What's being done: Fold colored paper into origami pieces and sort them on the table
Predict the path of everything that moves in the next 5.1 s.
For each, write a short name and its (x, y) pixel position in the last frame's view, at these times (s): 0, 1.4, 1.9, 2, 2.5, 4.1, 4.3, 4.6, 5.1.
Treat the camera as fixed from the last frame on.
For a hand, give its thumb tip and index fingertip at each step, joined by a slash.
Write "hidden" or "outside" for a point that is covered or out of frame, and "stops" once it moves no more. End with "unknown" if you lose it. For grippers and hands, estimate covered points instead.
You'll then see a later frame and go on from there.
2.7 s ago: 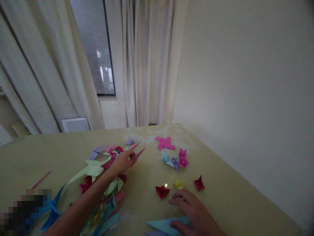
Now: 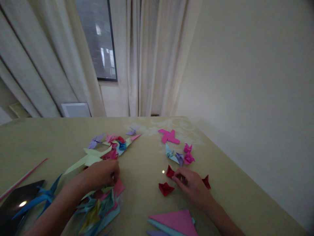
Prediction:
red paper boat: (206, 182) (188, 182) stops
red paper boat: (166, 189) (174, 187) stops
pale green paper crane: (98, 184) (98, 184) (119, 182) (124, 182) (140, 180) (176, 150) stops
pale green paper pinwheel: (92, 157) (92, 157) (92, 157) (92, 157) (92, 157) (97, 155) (101, 142) (138, 161) (166, 129)
left hand: (107, 183)/(115, 183) (173, 188)/(183, 172) (104, 175)/(106, 170) (104, 172)/(108, 170) (144, 166)/(146, 166) (87, 158)/(89, 161) (93, 147)/(91, 153) (129, 164)/(128, 169) (106, 154)/(109, 149)
right hand: (173, 176)/(174, 180) (182, 189)/(181, 172) (187, 186)/(185, 175) (188, 186)/(185, 176) (139, 183)/(140, 173) (179, 141)/(176, 139) (164, 154)/(165, 152) (144, 170)/(147, 138) (169, 124)/(169, 127)

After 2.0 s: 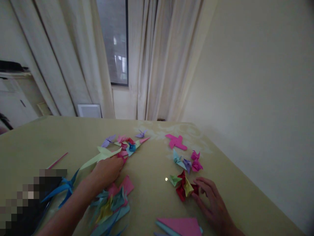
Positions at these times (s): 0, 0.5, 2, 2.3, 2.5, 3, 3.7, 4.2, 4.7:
pale green paper crane: (136, 181) (150, 181) (184, 156) stops
pale green paper pinwheel: (104, 154) (104, 154) (109, 154) (114, 142) (149, 163) (175, 134) (175, 141) stops
magenta paper figure: hidden hidden (122, 160) (122, 160) (122, 160) (122, 160) (148, 176) (201, 162) (207, 163)
left hand: (116, 171)/(120, 169) (156, 168)/(157, 168) (101, 156)/(102, 159) (108, 146)/(105, 152) (142, 164)/(140, 169) (118, 153)/(120, 149) (148, 173)/(148, 174) (134, 166)/(137, 158) (120, 165)/(121, 165)
right hand: (196, 193)/(193, 183) (150, 183)/(151, 174) (187, 147)/(184, 145) (173, 159)/(173, 157) (156, 171)/(160, 141) (178, 130)/(178, 133) (151, 184)/(150, 167) (204, 165)/(200, 166) (208, 166)/(209, 161)

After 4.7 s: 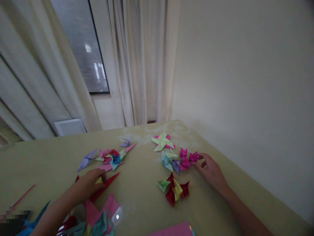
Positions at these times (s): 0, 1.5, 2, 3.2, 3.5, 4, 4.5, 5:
yellow paper boat: hidden (198, 177) hidden hidden (199, 193) stops
pink paper plane: (107, 168) (107, 168) (108, 173) (167, 229) outside outside stops
red paper plane: (106, 184) (106, 184) (106, 184) (108, 185) (108, 185) (136, 207) outside outside
right hand: (194, 160)/(196, 155) (199, 183)/(199, 184) (187, 179)/(186, 176) (167, 228)/(165, 218) outside (170, 234)/(167, 208) outside (172, 225)/(167, 224)

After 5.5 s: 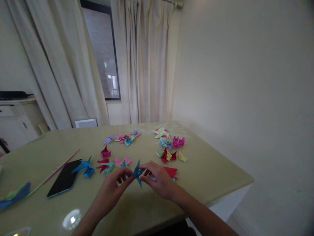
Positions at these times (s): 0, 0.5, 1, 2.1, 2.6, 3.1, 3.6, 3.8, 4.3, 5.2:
blue paper crane: (137, 173) (151, 153) (149, 144) (151, 142) stops
light blue paper crane: hidden hidden (112, 168) (134, 150) (132, 163) (142, 146) (154, 141) (158, 139) stops
yellow paper boat: (115, 172) (115, 172) (115, 172) hidden hidden hidden (112, 167) (128, 165) (154, 175) (186, 153)
left hand: (133, 176)/(132, 177) (116, 177)/(114, 169) (111, 180)/(112, 182) (122, 158)/(124, 154) (124, 162)/(126, 160) (119, 162)/(119, 158) (113, 166)/(114, 165) (128, 164)/(128, 162) (155, 170)/(154, 172) (125, 166)/(124, 168)
right hand: (140, 178)/(139, 170) (153, 150)/(153, 150) (148, 146)/(147, 143) (135, 157)/(137, 149) (134, 158)/(135, 160) (145, 147)/(144, 148) (154, 149)/(152, 146) (146, 168)/(145, 162) (154, 176)/(153, 173) (190, 153)/(190, 155)

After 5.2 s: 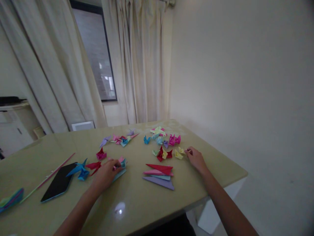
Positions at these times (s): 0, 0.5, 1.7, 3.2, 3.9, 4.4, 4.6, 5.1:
teal paper boat: (123, 163) (153, 167) (189, 151) stops
pink paper plane: (123, 162) (123, 162) (120, 157) (160, 159) (157, 165) (161, 164) (161, 169) (157, 177)
left hand: (121, 167)/(120, 169) (151, 169)/(153, 171) (123, 153)/(122, 153) (148, 170)/(150, 169) (147, 166)/(149, 168) (153, 173)/(152, 162) (157, 178)/(155, 161) (153, 171)/(153, 167)
right hand: (186, 150)/(186, 152) (156, 166)/(157, 167) (152, 161)/(151, 159) (165, 156)/(166, 162) (159, 160)/(162, 160) (162, 159)/(163, 160) (163, 164)/(164, 164) (156, 176)/(157, 170)

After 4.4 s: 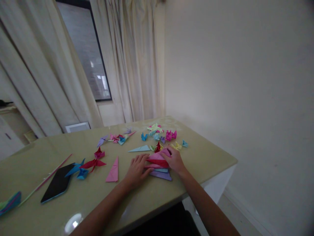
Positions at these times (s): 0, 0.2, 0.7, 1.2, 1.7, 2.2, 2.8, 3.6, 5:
pink paper plane: (158, 156) (158, 161) (155, 167) (159, 172) (159, 172) (159, 172) hidden hidden hidden
light blue paper plane: (142, 149) (142, 149) (142, 149) (141, 152) (161, 154) (161, 167) (158, 171) (158, 171) hidden
pink paper plane: (113, 172) (113, 172) (113, 172) (113, 172) (113, 172) (113, 172) (135, 166) (161, 158) (155, 167)
left hand: (152, 166)/(150, 157) (156, 170)/(153, 156) (151, 165)/(151, 161) (135, 157)/(134, 156) (152, 158)/(155, 151) (155, 169)/(155, 164) (117, 159)/(119, 158) (149, 157)/(148, 157) (151, 171)/(149, 167)
right hand: (159, 153)/(161, 153) (161, 158)/(162, 157) (154, 169)/(155, 164) (158, 157)/(157, 160) (164, 153)/(160, 150) (160, 157)/(160, 159) (160, 158)/(160, 160) (160, 159)/(161, 149) (152, 174)/(155, 164)

